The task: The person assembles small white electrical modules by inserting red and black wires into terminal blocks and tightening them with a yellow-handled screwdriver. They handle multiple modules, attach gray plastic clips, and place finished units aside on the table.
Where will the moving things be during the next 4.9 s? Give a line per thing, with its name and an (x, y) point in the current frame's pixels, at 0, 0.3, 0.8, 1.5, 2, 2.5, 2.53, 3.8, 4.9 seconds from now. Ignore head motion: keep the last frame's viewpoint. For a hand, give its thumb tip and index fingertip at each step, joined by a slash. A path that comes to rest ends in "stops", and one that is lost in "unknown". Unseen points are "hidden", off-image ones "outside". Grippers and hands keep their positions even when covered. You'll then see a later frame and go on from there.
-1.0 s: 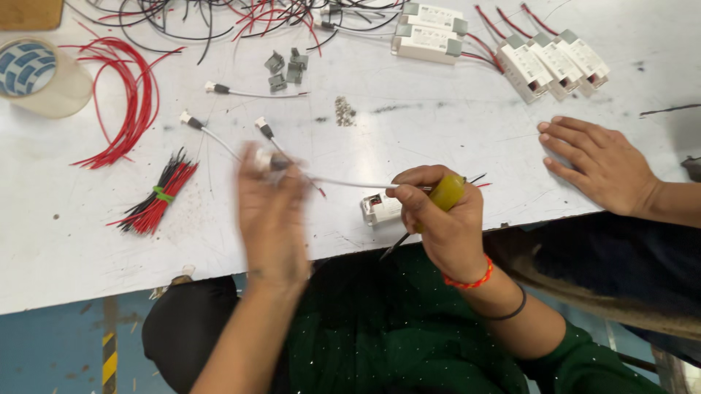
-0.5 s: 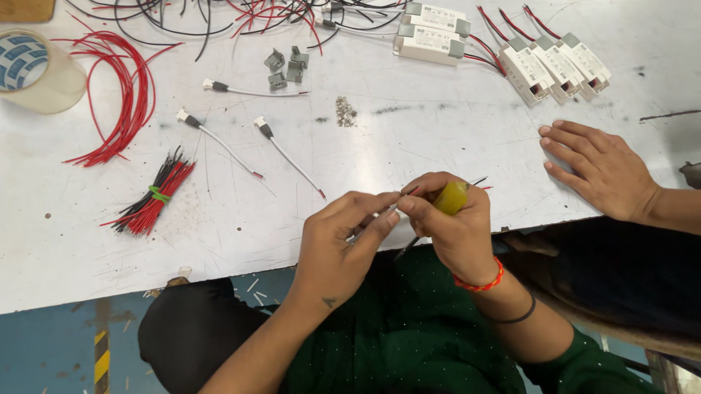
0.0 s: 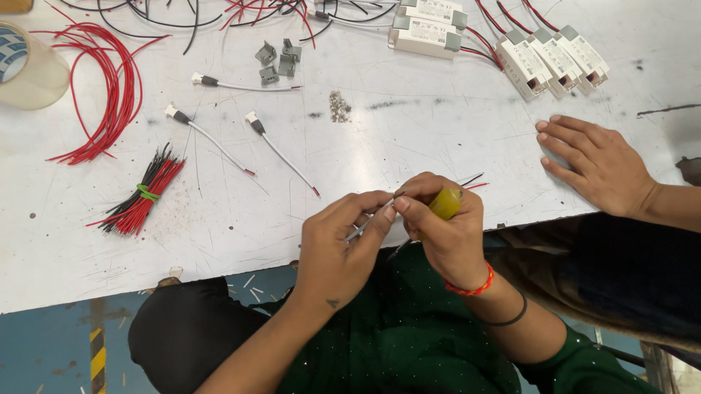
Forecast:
yellow-handled screwdriver: (432, 217) (426, 225) (538, 181) (491, 182) (482, 181) (484, 178) (484, 177) (459, 185) (437, 180)
white cable with connector: (358, 231) (335, 232) (305, 233) (285, 284) (286, 272) (286, 273) (286, 272) (294, 246) (299, 249)
white module with red and black wires: (382, 203) (382, 203) (382, 203) (390, 205) (399, 206) stops
left hand: (390, 212)/(389, 202) (389, 205)/(395, 200) (350, 201)/(348, 198) (359, 229)/(352, 227) (359, 226)/(351, 228) (363, 234)/(354, 230) (363, 235)/(354, 230) (356, 226)/(357, 225) (360, 230)/(360, 224)
right hand: (406, 200)/(403, 199) (406, 205)/(404, 206) (586, 139)/(558, 160) (537, 139)/(514, 145) (533, 148)/(506, 150) (531, 142)/(505, 148) (530, 142)/(505, 149) (495, 166)/(483, 151) (437, 172)/(442, 154)

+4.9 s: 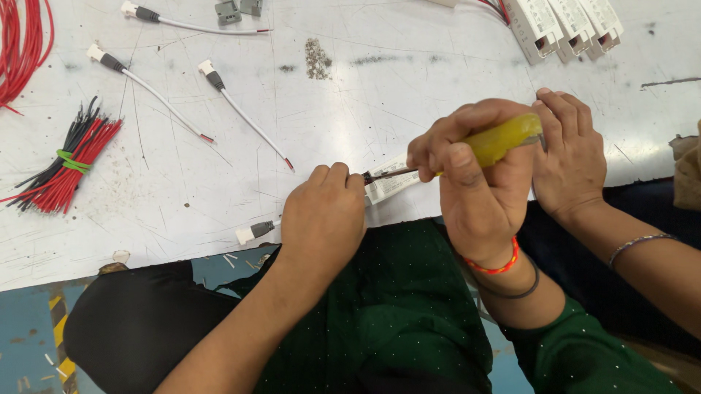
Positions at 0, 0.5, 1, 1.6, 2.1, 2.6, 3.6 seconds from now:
yellow-handled screwdriver: (458, 156) (450, 156) (451, 156) (557, 143) (416, 185) (429, 177) (430, 170)
white cable with connector: (278, 222) (280, 221) (288, 219) (261, 236) (278, 240) (340, 194) (357, 170)
white module with red and black wires: (396, 178) (396, 178) (396, 178) (396, 178) (398, 183) (399, 174) (403, 163)
left hand: (349, 201)/(350, 195) (351, 201)/(351, 196) (360, 204)/(370, 187) (360, 189)/(339, 191) (370, 189)/(354, 199) (365, 180)/(359, 188) (362, 173)/(348, 173)
right hand: (459, 147)/(466, 124) (439, 153)/(450, 135) (435, 157)/(451, 144) (534, 139)/(536, 115) (404, 206)/(405, 158) (401, 195)/(412, 146) (399, 183)/(419, 135)

